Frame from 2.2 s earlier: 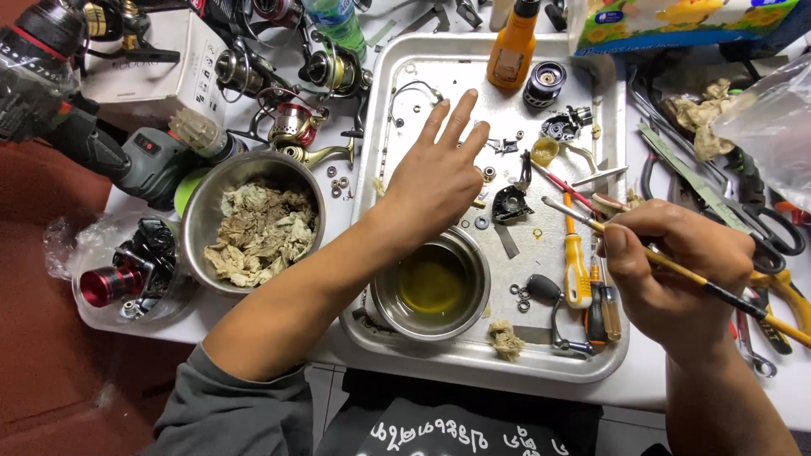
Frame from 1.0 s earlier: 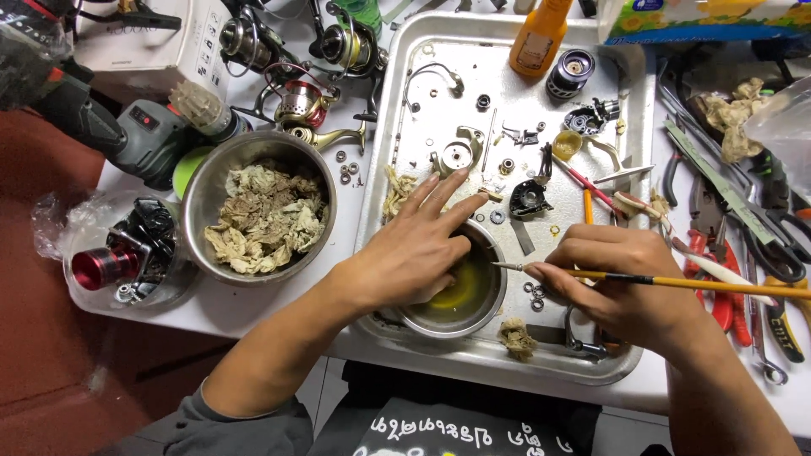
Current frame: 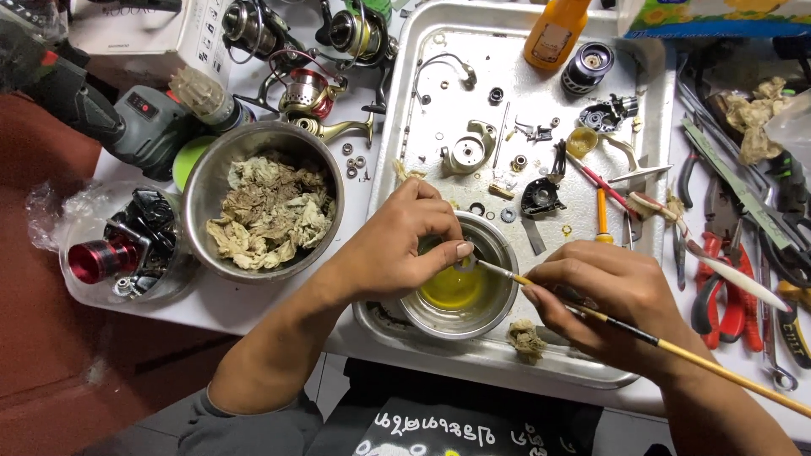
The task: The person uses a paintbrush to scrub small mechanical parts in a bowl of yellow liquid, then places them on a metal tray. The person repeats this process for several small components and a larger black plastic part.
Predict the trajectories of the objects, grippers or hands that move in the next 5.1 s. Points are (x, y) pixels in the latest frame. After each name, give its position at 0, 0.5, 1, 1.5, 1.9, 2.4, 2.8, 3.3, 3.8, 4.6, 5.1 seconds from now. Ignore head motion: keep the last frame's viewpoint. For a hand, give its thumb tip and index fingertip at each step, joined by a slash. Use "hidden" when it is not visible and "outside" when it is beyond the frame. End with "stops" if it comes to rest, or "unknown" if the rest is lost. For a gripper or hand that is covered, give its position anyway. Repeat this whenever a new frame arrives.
long yellow-handled paintbrush: (640, 334) (652, 324) (668, 310) (648, 332) (651, 321) (647, 320) (645, 323) (637, 329) (638, 326) (650, 312) (686, 279)
thin metal washer: (465, 262) (468, 262) (478, 263) (474, 265) (470, 264) (470, 263) (469, 266) (470, 266) (467, 265) (458, 257) (462, 245)
left hand: (469, 251)/(456, 257) (471, 258)/(464, 257) (456, 273)/(470, 260) (467, 273)/(463, 236) (458, 268)/(461, 233) (461, 262)/(466, 236) (459, 262)/(465, 235) (461, 261)/(466, 234) (459, 261)/(461, 235) (449, 255)/(454, 235) (449, 249)/(474, 217)
right hand: (524, 290)/(529, 288) (537, 277)/(539, 282) (559, 287)/(560, 296) (526, 297)/(529, 300) (537, 283)/(538, 287) (532, 282)/(530, 286) (527, 282)/(530, 291) (514, 293)/(515, 295) (520, 296)/(528, 302) (529, 283)/(531, 292) (635, 238)/(573, 228)

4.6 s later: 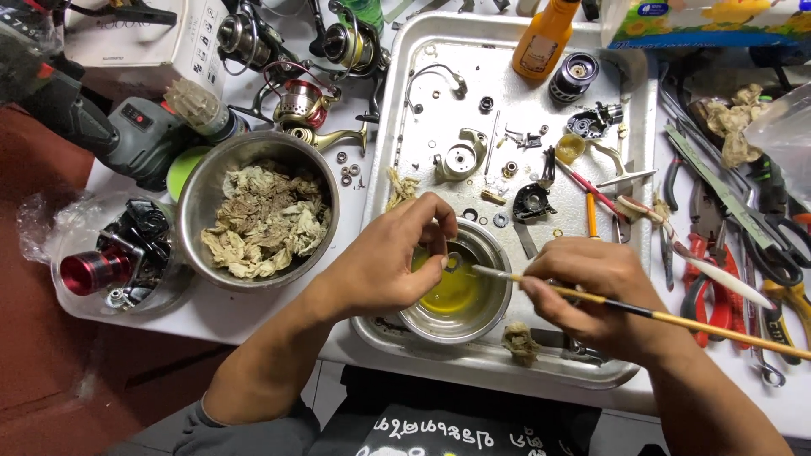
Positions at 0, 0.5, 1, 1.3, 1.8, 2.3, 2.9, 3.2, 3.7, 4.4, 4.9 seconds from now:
long yellow-handled paintbrush: (640, 312) (673, 279) (649, 311) (581, 342) (617, 299) (687, 313) (675, 287) (675, 285) (718, 290) (702, 275) (689, 277)
thin metal washer: (452, 262) (456, 250) (476, 258) (494, 273) (574, 216) stops
small steel bowl of yellow liquid: (451, 282) (451, 282) (451, 282) (451, 282) (451, 282) (451, 282) (451, 282) (448, 294) (446, 246) (395, 196) (378, 205)
left hand: (443, 260)/(448, 240) (443, 255)/(467, 222) (458, 264)/(467, 247) (472, 277)/(484, 265) (467, 247)/(459, 218) (446, 235)/(441, 201) (437, 239)/(433, 220) (437, 244)/(432, 224) (410, 202)/(413, 186) (335, 164)/(340, 139) (319, 166)/(325, 145)
right hand: (523, 286)/(525, 295) (622, 240)/(563, 232) (573, 233)/(541, 212) (507, 274)/(501, 275) (583, 219)/(584, 208) (616, 227)/(595, 177) (611, 196)/(608, 176) (615, 199)/(610, 177) (665, 182)/(648, 163) (657, 183)/(645, 158) (634, 191)/(633, 163)

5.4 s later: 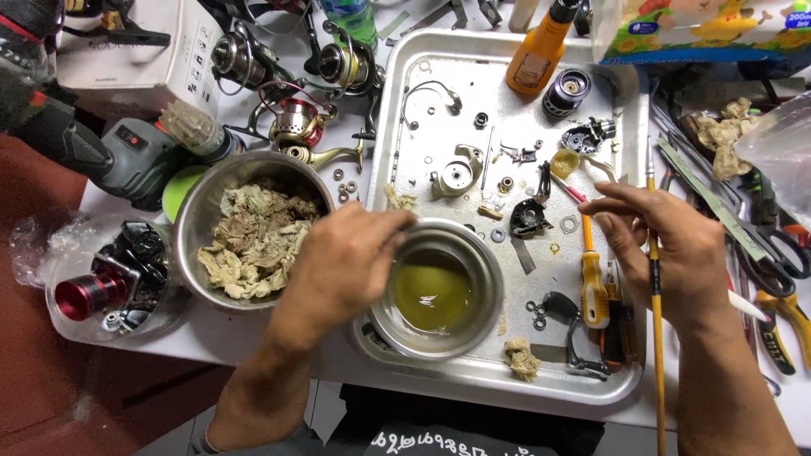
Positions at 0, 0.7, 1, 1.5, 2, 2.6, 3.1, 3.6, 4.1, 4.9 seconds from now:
long yellow-handled paintbrush: (656, 294) (683, 270) (695, 250) (695, 246) (684, 251) (672, 277) (655, 265) (613, 222) (643, 231) (580, 346)
small steel bowl of yellow liquid: (435, 291) (467, 319) stops
black reel body with silver foot: (585, 141) (585, 141) (585, 141) (585, 141) (585, 141) (585, 141) (585, 141) (584, 143) (601, 128) (486, 324)
left hand: (404, 245)/(414, 219) (433, 278)/(453, 249) (440, 278)/(451, 254) (454, 257)/(448, 227) (439, 236)/(436, 214) (431, 240)/(437, 212) (449, 262)/(452, 230) (446, 263)/(446, 231) (442, 259)/(441, 226) (476, 306)/(499, 280)
right hand: (598, 217)/(599, 189) (640, 208)/(622, 183) (659, 196)/(638, 171) (662, 186)/(664, 170) (644, 189)/(655, 172) (627, 213)/(637, 190) (623, 206)/(637, 172) (594, 180)/(626, 168) (614, 174)/(633, 166) (529, 314)/(525, 292)

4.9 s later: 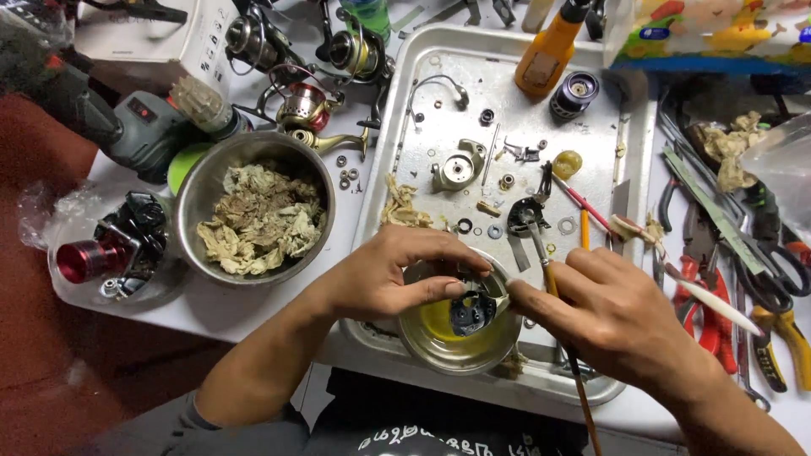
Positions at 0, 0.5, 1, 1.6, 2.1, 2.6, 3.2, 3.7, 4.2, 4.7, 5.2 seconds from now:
long yellow-handled paintbrush: (566, 339) (615, 324) (571, 317) (557, 367) (647, 364) (619, 346) (628, 307) (566, 270) (627, 301) (632, 319) (631, 315)
black reel body with silver foot: (474, 310) (484, 313) (484, 329) (454, 298) (463, 308) (462, 311) (459, 310) (456, 313) (461, 306) stops
left hand: (464, 290)/(489, 267) (458, 312)/(473, 291) (445, 349)/(468, 230) (455, 270)/(460, 233) (457, 277)/(457, 242) (467, 282)/(461, 231) (467, 287)/(464, 240) (463, 281)/(463, 244) (461, 280)/(461, 240) (460, 272)/(460, 234) (460, 272)/(458, 233)
right hand: (518, 305)/(516, 283) (542, 268)/(540, 246) (505, 255)/(501, 243) (500, 266)/(486, 231) (539, 325)/(548, 308) (502, 327)/(495, 315) (484, 319)/(494, 318) (475, 311)/(485, 315) (486, 311)/(491, 312) (496, 307)/(495, 307) (494, 305)/(491, 306)

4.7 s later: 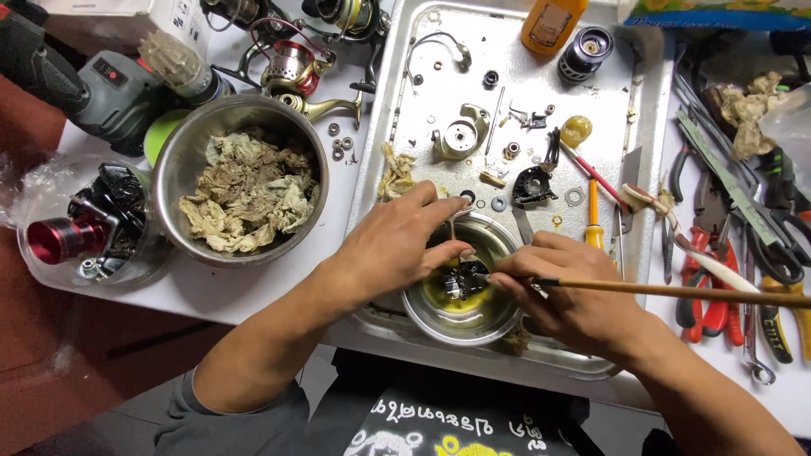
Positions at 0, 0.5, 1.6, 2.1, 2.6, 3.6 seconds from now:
long yellow-handled paintbrush: (646, 289) (644, 285) (636, 337) (634, 320) (631, 322) (625, 348)
right hand: (501, 279)/(500, 280) (499, 278)/(495, 279) (486, 286)/(478, 282) (489, 285)/(484, 283) (489, 282)/(477, 279) (488, 286)/(485, 288)

